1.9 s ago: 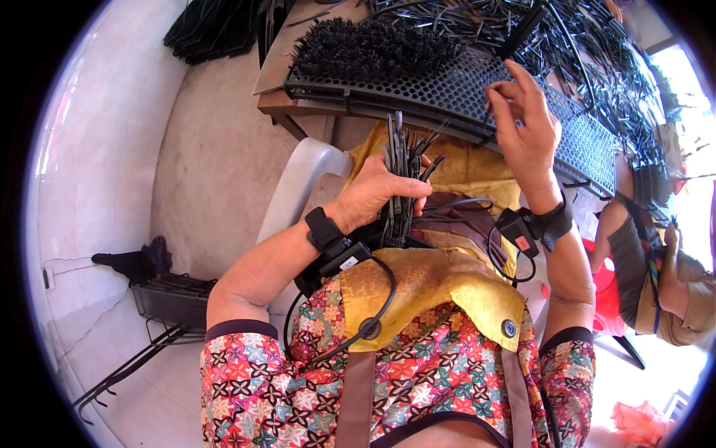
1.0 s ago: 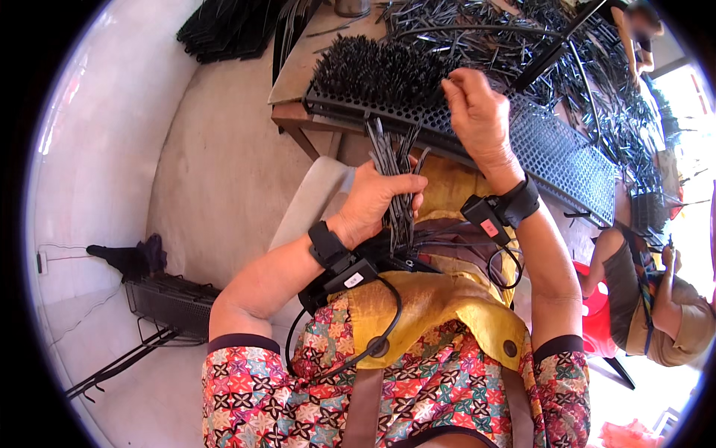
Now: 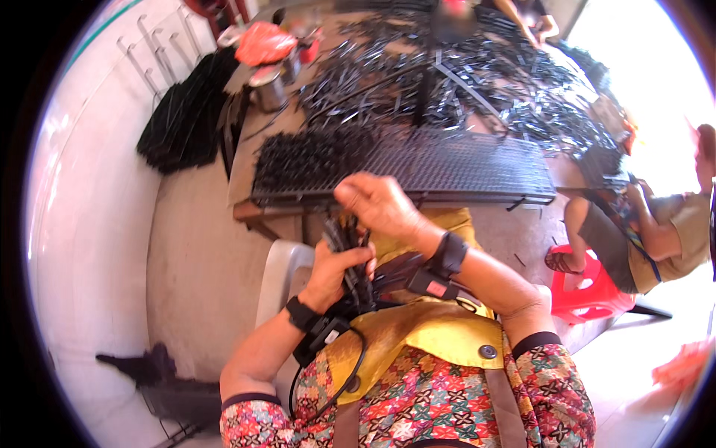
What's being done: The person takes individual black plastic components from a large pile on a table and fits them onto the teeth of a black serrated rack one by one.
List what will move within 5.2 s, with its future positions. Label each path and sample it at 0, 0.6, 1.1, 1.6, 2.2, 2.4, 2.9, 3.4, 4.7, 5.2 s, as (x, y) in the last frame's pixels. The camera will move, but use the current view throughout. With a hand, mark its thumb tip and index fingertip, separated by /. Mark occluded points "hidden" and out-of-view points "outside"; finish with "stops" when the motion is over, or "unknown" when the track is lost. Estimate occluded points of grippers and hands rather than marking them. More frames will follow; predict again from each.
bundle of black plastic sticks: (350, 258) (354, 266) (354, 267) (362, 269) (371, 273) (368, 269) (359, 260) (335, 241) (329, 246) (337, 249)
black plastic stick: hidden hidden hidden hidden hidden (379, 226) (402, 192) (420, 165) (337, 166) hidden
left hand: (368, 250)/(366, 239) (372, 262)/(374, 251) (373, 267)/(377, 255) (380, 279)/(382, 264) (387, 287)/(389, 271) (388, 276)/(386, 266) (378, 261)/(375, 248) (347, 231)/(347, 217) (344, 236)/(343, 235) (355, 246)/(355, 234)
right hand: (338, 193)/(341, 191) (345, 215)/(349, 217) (356, 214)/(357, 213) (349, 224)/(341, 199) (363, 217)/(359, 222) (385, 203)/(380, 206) (412, 195)/(412, 168) (418, 146)/(433, 141) (339, 163)/(339, 155) (353, 226)/(354, 222)

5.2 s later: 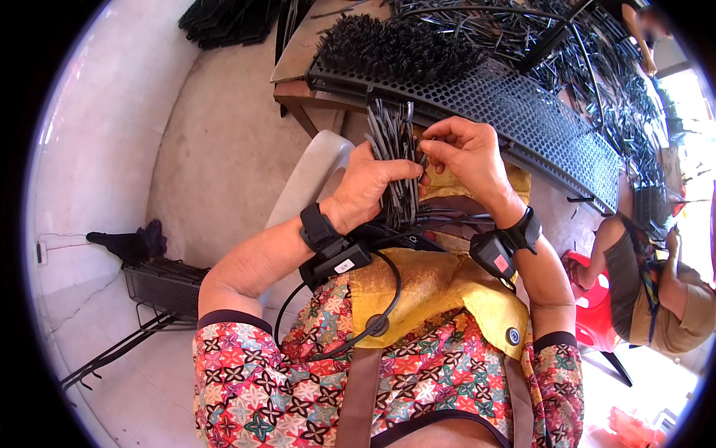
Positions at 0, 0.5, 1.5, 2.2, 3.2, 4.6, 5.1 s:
bundle of black plastic sticks: (396, 164) (410, 184) (408, 180) stops
black plastic stick: (423, 160) (438, 146) (443, 63) hidden hidden hidden hidden
black plastic stick: hidden hidden hidden hidden (462, 74) (425, 71) hidden
left hand: (419, 168)/(422, 154) (430, 195)/(431, 178) (427, 191)/(431, 162) (428, 193)/(431, 162) (427, 183)/(425, 149) (427, 189)/(431, 155) (428, 188)/(431, 151)
right hand: (422, 144)/(423, 140) (454, 119)/(452, 118) (446, 65)/(452, 60) (434, 86)/(446, 86) (486, 65)/(489, 57) (435, 73)/(436, 70) (439, 147)/(439, 126)

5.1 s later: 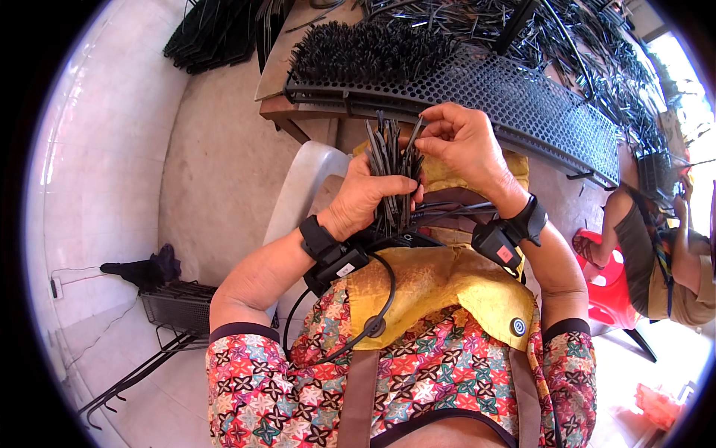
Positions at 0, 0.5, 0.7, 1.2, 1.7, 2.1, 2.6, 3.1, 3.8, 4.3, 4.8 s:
black plastic stick: (413, 139) (446, 124) (439, 71) (389, 70) (374, 64) hidden hidden hidden hidden hidden hidden
black plastic stick: hidden hidden hidden hidden hidden (418, 153) (429, 168) (423, 183) (425, 187) (446, 142) (448, 98)
left hand: (415, 184)/(415, 146) (417, 187)/(419, 154) (415, 183)/(416, 151) (416, 184)/(418, 152) (417, 187)/(420, 154) (417, 187)/(421, 152) (407, 171)/(407, 140) (412, 178)/(415, 145) (414, 186)/(424, 141) (399, 175)/(398, 157) (406, 177)/(406, 171)
right hand: (422, 141)/(420, 121) (469, 95)/(469, 93) (462, 58)/(465, 54) (403, 72)/(391, 61) (383, 63)/(385, 56) (428, 132)/(429, 125) (444, 181)/(446, 176) (429, 195)/(434, 192) (431, 186)/(438, 160) (450, 148)/(443, 104) (445, 96)/(454, 77)

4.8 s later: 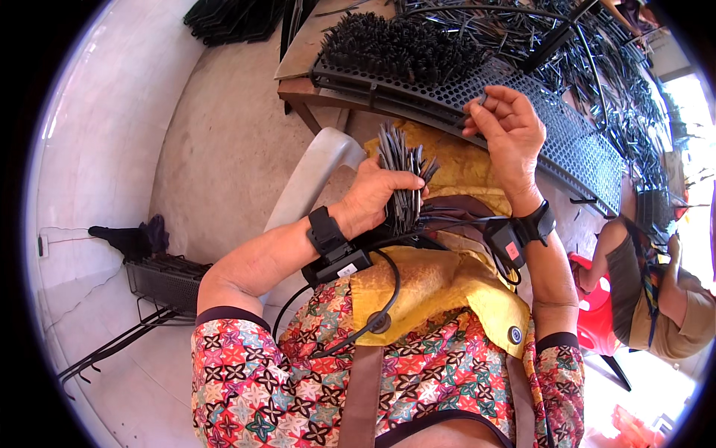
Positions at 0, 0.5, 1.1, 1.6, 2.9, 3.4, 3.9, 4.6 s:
bundle of black plastic sticks: (402, 179) (398, 165) (396, 160) (392, 162) (403, 168) stops
black plastic stick: (474, 108) (450, 66) hidden hidden hidden hidden hidden hidden
black plastic stick: hidden hidden hidden hidden (451, 146) (474, 69) (472, 67) (465, 65)
left hand: (420, 178)/(421, 172) (415, 162)/(415, 156) (415, 157)/(415, 149) (410, 158)/(409, 150) (426, 165)/(422, 153) (419, 164)/(417, 158) (418, 165)/(412, 155) (418, 166)/(411, 153)
right hand: (473, 105)/(483, 88) (446, 69)/(457, 53) (434, 115)/(441, 110) (477, 102)/(482, 92) (475, 109)/(475, 105) (497, 56)/(501, 53) (484, 59)/(488, 56) (472, 62)/(473, 59)

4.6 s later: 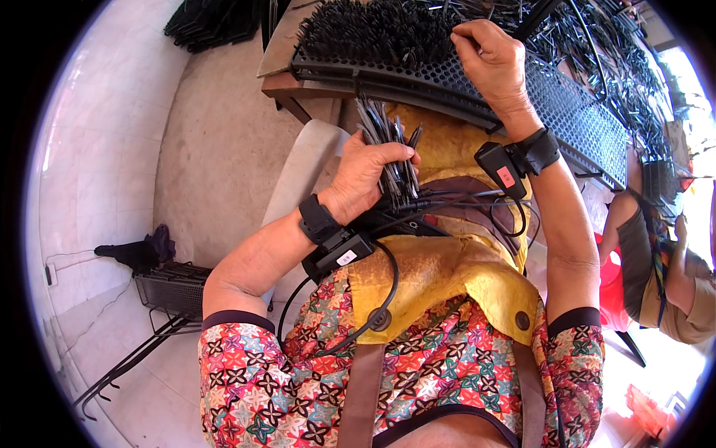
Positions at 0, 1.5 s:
black plastic stick: (414, 139) (431, 148)
left hand: (410, 150)/(403, 136) (401, 136)/(396, 126)
right hand: (456, 36)/(457, 33) (444, 132)/(444, 134)

